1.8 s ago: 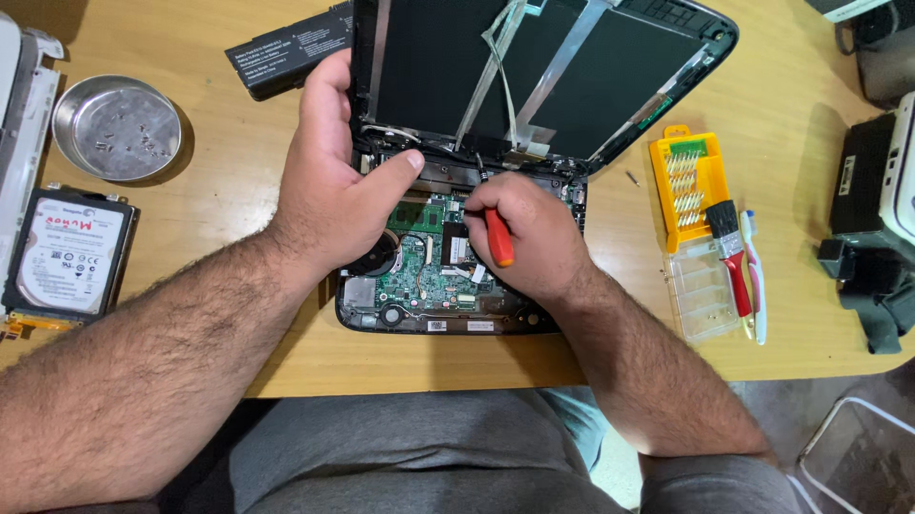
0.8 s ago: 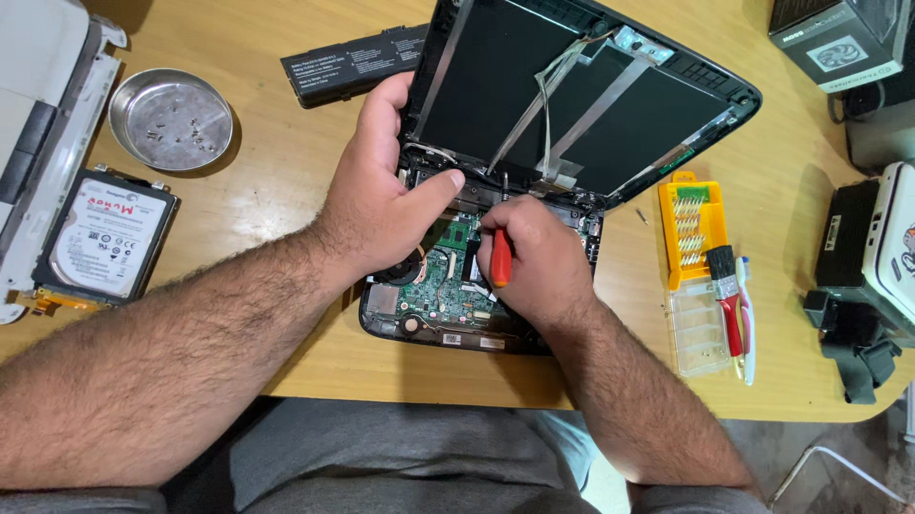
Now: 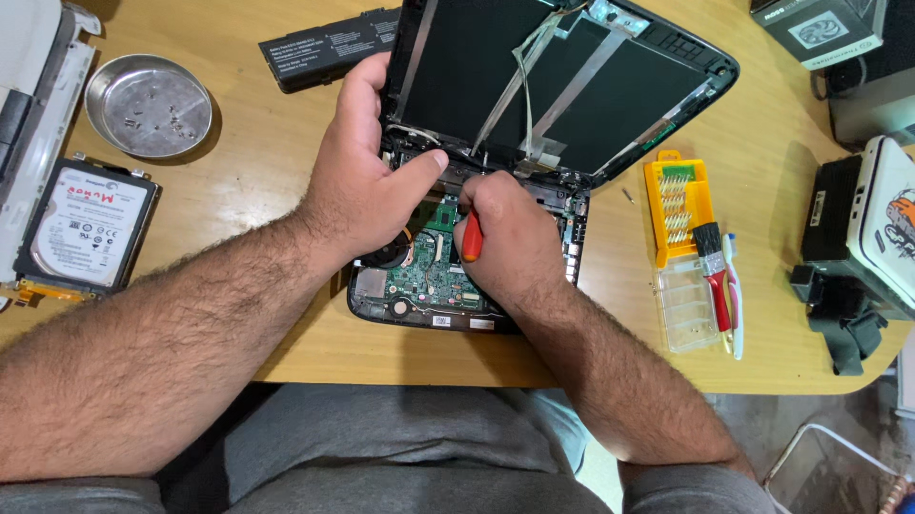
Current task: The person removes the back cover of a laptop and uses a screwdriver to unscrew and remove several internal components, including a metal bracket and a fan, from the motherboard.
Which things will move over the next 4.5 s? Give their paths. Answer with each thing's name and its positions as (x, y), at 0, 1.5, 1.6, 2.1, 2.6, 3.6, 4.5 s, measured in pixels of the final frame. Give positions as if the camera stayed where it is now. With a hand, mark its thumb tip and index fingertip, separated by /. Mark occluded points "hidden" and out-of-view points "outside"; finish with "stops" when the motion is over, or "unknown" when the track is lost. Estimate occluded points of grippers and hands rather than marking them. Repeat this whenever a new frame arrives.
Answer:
red and orange screwdriver: (473, 226) (605, 233) (610, 236) (599, 241) (562, 238) (566, 228) (568, 231)
left hand: (434, 151)/(408, 58) (424, 135)/(414, 70) (422, 135)/(409, 73) (411, 133)/(398, 70) (362, 87)/(364, 56) (438, 200)/(442, 204) (426, 241)/(440, 239)
right hand: (469, 229)/(467, 206) (565, 219)/(584, 217) (571, 216)/(587, 214) (567, 226)/(570, 230) (526, 230)/(550, 217) (536, 223)/(544, 220) (534, 225)/(543, 220)

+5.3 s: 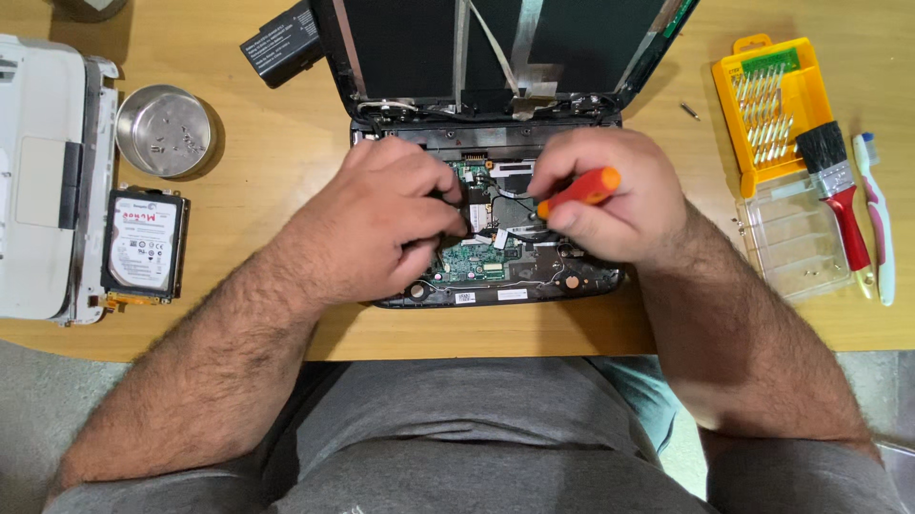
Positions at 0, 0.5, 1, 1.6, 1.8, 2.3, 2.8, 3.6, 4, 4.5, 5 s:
red and orange screwdriver: (569, 196) (522, 254) (510, 262) (500, 264) (481, 271) (492, 269) (483, 278) (498, 275) (489, 274) (478, 273) (479, 273)
left hand: (425, 234)/(455, 231) (443, 239)/(451, 225) (442, 241)/(447, 225) (448, 247)/(450, 229) (448, 244)/(446, 230) (451, 251)/(455, 224) (453, 252)/(456, 226) (468, 276)/(481, 241) (487, 288)/(482, 290) (510, 292)/(492, 270) (484, 260)/(480, 269)
right hand: (546, 214)/(538, 191) (505, 279)/(495, 266) (494, 291)/(493, 275) (477, 303)/(472, 250) (474, 312)/(478, 276) (493, 295)/(496, 258) (500, 293)/(490, 289) (499, 294)/(484, 272) (499, 286)/(482, 292) (495, 306)/(483, 292) (496, 293)/(481, 268)

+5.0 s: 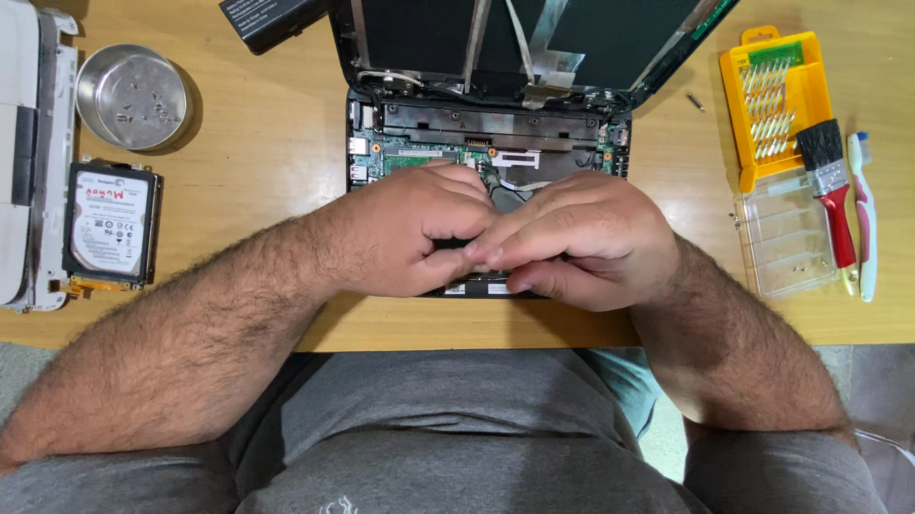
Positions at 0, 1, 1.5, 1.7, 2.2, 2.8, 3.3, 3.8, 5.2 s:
red and orange screwdriver: (488, 267) (492, 266) (487, 264) (485, 264) (481, 262) hidden hidden (484, 235) (461, 195)
left hand: (489, 253)/(484, 262) (503, 289)/(493, 261) (497, 284)/(493, 253) (477, 260)/(477, 272) (501, 287)/(475, 253) (494, 278)/(470, 260) (488, 275)/(485, 256) (491, 268)/(478, 235) (495, 229)/(487, 200)
right hand: (504, 288)/(490, 262) (529, 266)/(493, 288) (509, 272)/(493, 276) (521, 258)/(485, 273) (495, 293)/(489, 277) (523, 260)/(488, 271) (517, 247)/(491, 271) (531, 221)/(502, 212) (488, 262)/(484, 223)

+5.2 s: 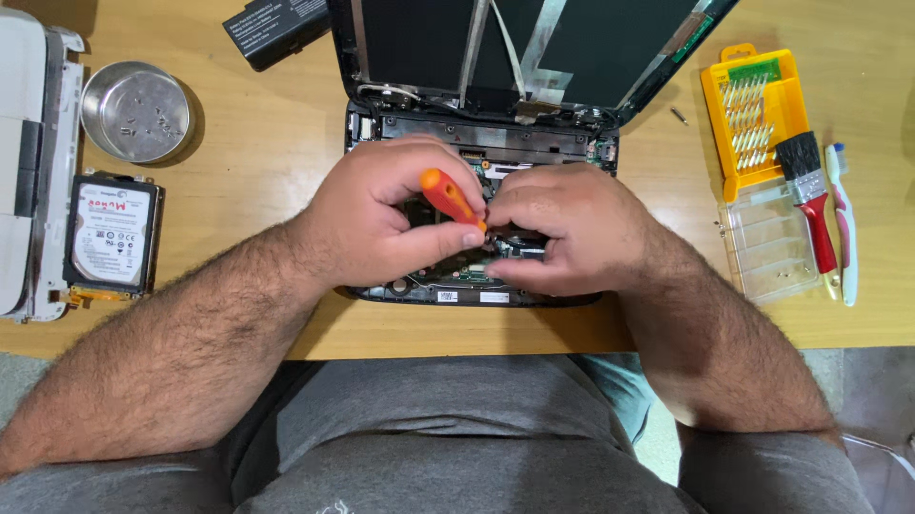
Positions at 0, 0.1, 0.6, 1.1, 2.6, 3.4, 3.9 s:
red and orange screwdriver: (456, 203) (450, 194) (441, 185) (419, 162) (492, 309) (492, 318) (486, 310)
round steel bowl of screws: (134, 113) (134, 113) (134, 113) (134, 113) (134, 113) (162, 117) (256, 120)
left hand: (489, 235)/(481, 207) (484, 223)/(476, 197) (482, 212)/(468, 186) (452, 185)/(444, 175) (487, 335)/(484, 299) (481, 334)/(491, 306) (478, 331)/(483, 301)
right hand: (482, 267)/(479, 229) (479, 261)/(488, 227) (483, 236)/(494, 224) (502, 209)/(484, 202) (446, 205)/(433, 190) (222, 146)/(228, 128) (303, 162)/(314, 149)

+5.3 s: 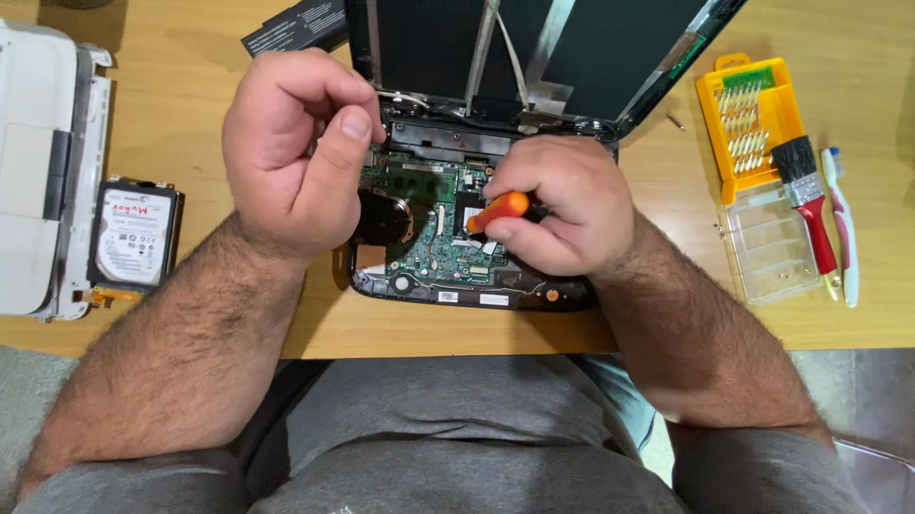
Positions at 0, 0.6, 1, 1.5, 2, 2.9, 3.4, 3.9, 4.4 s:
open black laptop: (493, 131) (493, 131) (493, 131) (513, 145) (510, 152) stops
red and orange screwdriver: (495, 214) (485, 217) (485, 220) (506, 205) (534, 194) (513, 188) (445, 280) (436, 280) (425, 305)
left hand: (353, 107)/(357, 96) (354, 63)/(327, 23) (410, 124)/(391, 36) (406, 135)/(407, 52) (356, 80)/(347, 40) (404, 273)/(404, 261) (398, 284)/(407, 269) stops
right hand: (489, 219)/(489, 194) (476, 228)/(478, 199) (472, 231)/(475, 204) (485, 212)/(493, 195) (539, 197)/(539, 168) (509, 161)/(512, 159) (440, 302)/(434, 271) (430, 304)/(426, 275) (417, 325)/(399, 300)

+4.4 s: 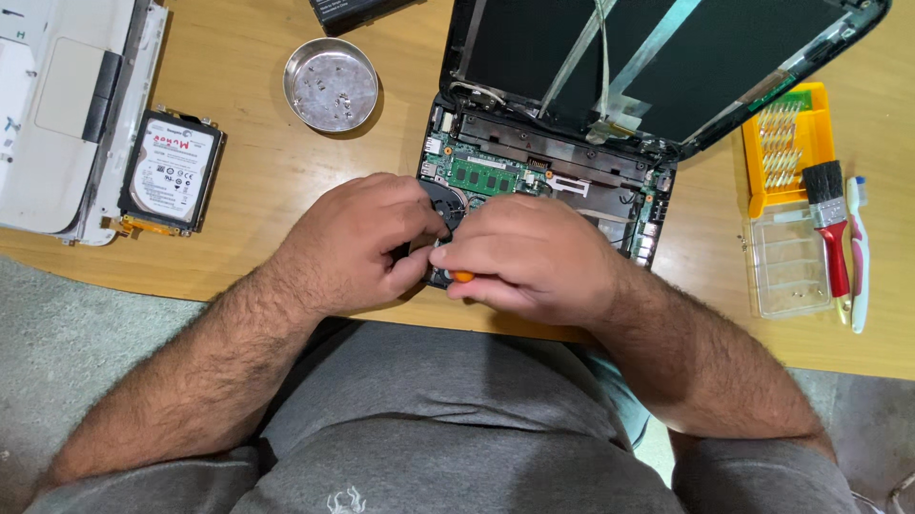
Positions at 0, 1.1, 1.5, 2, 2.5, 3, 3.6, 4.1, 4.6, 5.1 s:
red and orange screwdriver: (460, 271) (449, 260) (444, 255) (446, 256) (447, 258) (459, 273) hidden hidden (445, 258) (445, 258)
left hand: (429, 251)/(439, 238) (444, 259)/(480, 234) (459, 260)/(442, 250) (462, 260)/(452, 263) (473, 267)/(445, 249) (462, 261)/(444, 249) (459, 262)/(437, 265) (466, 268)/(445, 263) (465, 263)/(445, 250) (466, 265)/(439, 253)
right hand: (449, 291)/(436, 262) (479, 253)/(435, 269) (483, 258)/(434, 268) (461, 266)/(433, 263) (459, 290)/(440, 275) (459, 288)/(433, 263) (479, 272)/(438, 276) (463, 278)/(433, 272) (454, 290)/(433, 272) (453, 300)/(431, 272)

